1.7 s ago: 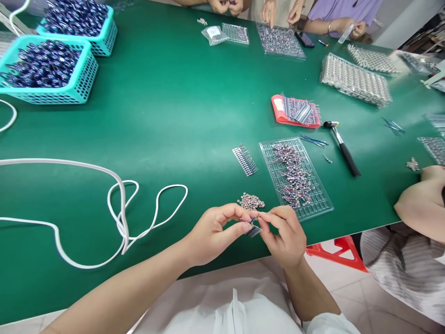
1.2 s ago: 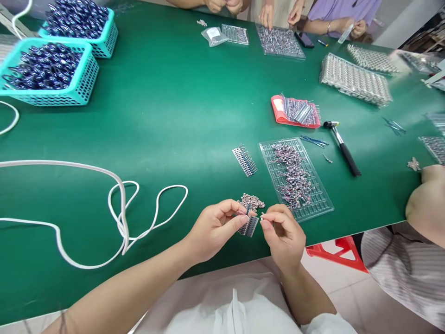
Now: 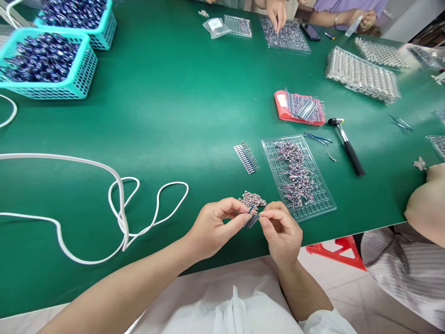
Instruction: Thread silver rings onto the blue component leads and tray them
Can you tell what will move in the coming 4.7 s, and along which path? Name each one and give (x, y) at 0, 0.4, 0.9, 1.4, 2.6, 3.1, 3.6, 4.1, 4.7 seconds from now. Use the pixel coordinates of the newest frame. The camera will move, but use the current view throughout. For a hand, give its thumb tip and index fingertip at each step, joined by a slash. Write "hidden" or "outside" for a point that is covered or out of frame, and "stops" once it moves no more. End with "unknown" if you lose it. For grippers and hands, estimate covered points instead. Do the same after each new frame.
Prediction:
strip of blue leaded components: (252, 220) (249, 228) (248, 231) (248, 237) (254, 225) (255, 234) (254, 234) (245, 217) (242, 210)
blue component with silver ring: hidden hidden hidden hidden hidden (259, 222) (268, 220) (301, 197) hidden
left hand: (249, 216)/(248, 218) (247, 220)/(246, 225) (248, 223)/(247, 231) (248, 226)/(250, 234) (252, 224)/(252, 224) (253, 228)/(252, 237) (253, 228)/(253, 236) (250, 211)/(245, 206) (244, 205)/(240, 205)
right hand: (263, 218)/(261, 217) (259, 225)/(257, 224) (257, 228)/(255, 225) (257, 234)/(256, 229) (264, 221)/(263, 222) (265, 231)/(263, 230) (282, 220)/(279, 223) (302, 199)/(300, 195) (259, 215)/(253, 216)

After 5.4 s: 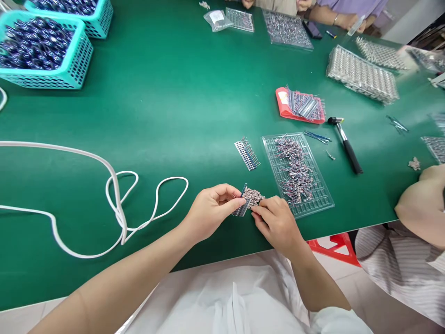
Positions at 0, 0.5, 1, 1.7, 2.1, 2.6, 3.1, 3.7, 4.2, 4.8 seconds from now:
strip of blue leaded components: (242, 205) (240, 208) (241, 205) (251, 217) stops
left hand: (248, 201)/(241, 200) (248, 201)/(242, 198) (247, 202)/(240, 201) (251, 220)/(251, 222) (250, 221)/(252, 222) (250, 221)/(252, 223) (251, 220)/(251, 221) (254, 214)/(245, 214) (252, 219)/(248, 221) (251, 218)/(250, 219)
right hand: (257, 212)/(251, 211) (258, 212)/(252, 212) (256, 208)/(253, 210) (264, 212)/(262, 212) (265, 210)/(265, 210) (264, 211)/(264, 210) (265, 211)/(265, 211) (264, 210)/(262, 207) (265, 209)/(263, 207) (262, 209)/(259, 204)

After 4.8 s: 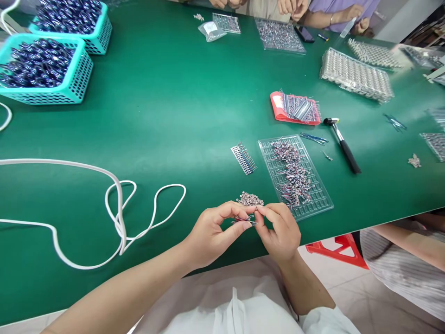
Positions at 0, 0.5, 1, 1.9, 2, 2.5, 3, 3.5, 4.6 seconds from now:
strip of blue leaded components: (249, 222) (247, 220) (248, 219) (247, 220) (247, 221) (246, 233) (245, 235) (244, 237) (251, 221)
left hand: (248, 223)/(246, 224) (250, 217)/(242, 217) (248, 218)/(243, 218) (246, 217)/(245, 221) (246, 218)/(244, 222) (248, 223)/(243, 229) (249, 225)/(245, 232) (249, 227)/(247, 238) (249, 219)/(247, 220)
right hand: (259, 213)/(256, 209) (263, 217)/(260, 215) (259, 219)/(255, 216) (257, 221)/(254, 220) (256, 221)/(254, 221) (255, 228)/(252, 226) (253, 231)/(253, 227) (252, 234)/(252, 230) (260, 217)/(258, 215)

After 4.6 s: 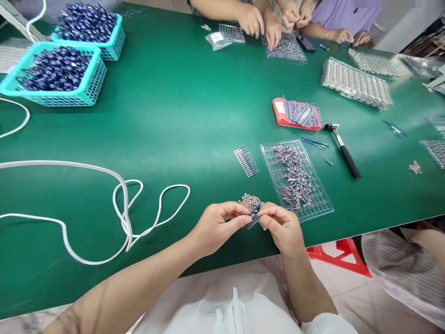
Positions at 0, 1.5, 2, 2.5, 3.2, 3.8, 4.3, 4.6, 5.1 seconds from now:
strip of blue leaded components: (252, 222) (238, 206) (239, 206) (238, 207) (238, 207) (239, 206) (253, 224) stops
left hand: (251, 219)/(249, 221) (241, 199)/(237, 202) (242, 200)/(237, 202) (242, 200)/(238, 203) (241, 200)/(237, 202) (241, 201)/(238, 203) (250, 224)/(251, 226) stops
right hand: (261, 218)/(260, 216) (271, 215)/(265, 213) (253, 217)/(248, 215) (254, 216)/(250, 216) (255, 216)/(249, 216) (253, 214)/(248, 216) (264, 216)/(261, 215) stops

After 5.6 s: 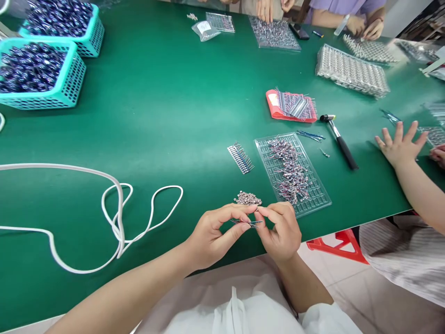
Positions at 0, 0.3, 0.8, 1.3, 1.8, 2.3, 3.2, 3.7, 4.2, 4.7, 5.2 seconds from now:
strip of blue leaded components: (249, 223) (249, 220) (246, 217) (247, 216) (247, 216) (246, 222) (245, 227) (245, 232) (245, 234) (244, 226) (246, 223)
left hand: (245, 224)/(250, 227) (245, 221)/(246, 223) (250, 216)/(242, 216) (249, 216)/(243, 215) (247, 215)/(245, 216) (245, 217)/(243, 220) (247, 220)/(243, 222) (247, 225)/(244, 229) (248, 225)/(245, 231) (249, 220)/(242, 221) (250, 218)/(244, 219)
right hand: (259, 212)/(258, 210) (259, 214)/(257, 213) (257, 218)/(255, 216) (258, 217)/(256, 217) (257, 217)/(255, 218) (254, 221)/(255, 222) (255, 221)/(253, 221) (254, 229)/(253, 225) (253, 230)/(253, 226) (253, 221)/(251, 219) (256, 221)/(254, 217)

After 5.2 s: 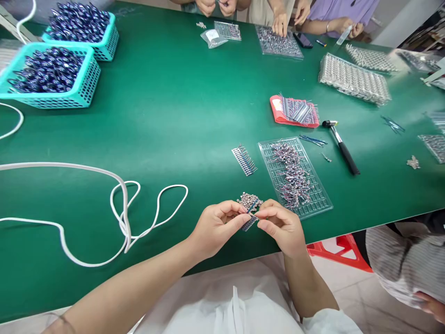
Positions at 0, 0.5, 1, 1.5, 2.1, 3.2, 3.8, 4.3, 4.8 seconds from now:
strip of blue leaded components: (249, 223) (252, 223) (255, 237) (242, 206) (238, 202) (240, 204) (252, 225) stops
blue component with silver ring: hidden (255, 212) (261, 230) (298, 188) hidden hidden hidden hidden hidden
left hand: (253, 218)/(246, 219) (251, 222)/(250, 225) (255, 235)/(254, 240) (244, 206)/(239, 207) (241, 201)/(236, 202) (242, 203)/(238, 204) (250, 225)/(247, 227) stops
right hand: (259, 222)/(257, 217) (260, 223)/(258, 223) (270, 232)/(267, 233) (299, 191)/(296, 187) (258, 216)/(253, 215) (254, 213)/(250, 216) (262, 219)/(260, 220) (264, 219)/(262, 217) (263, 217)/(262, 217)

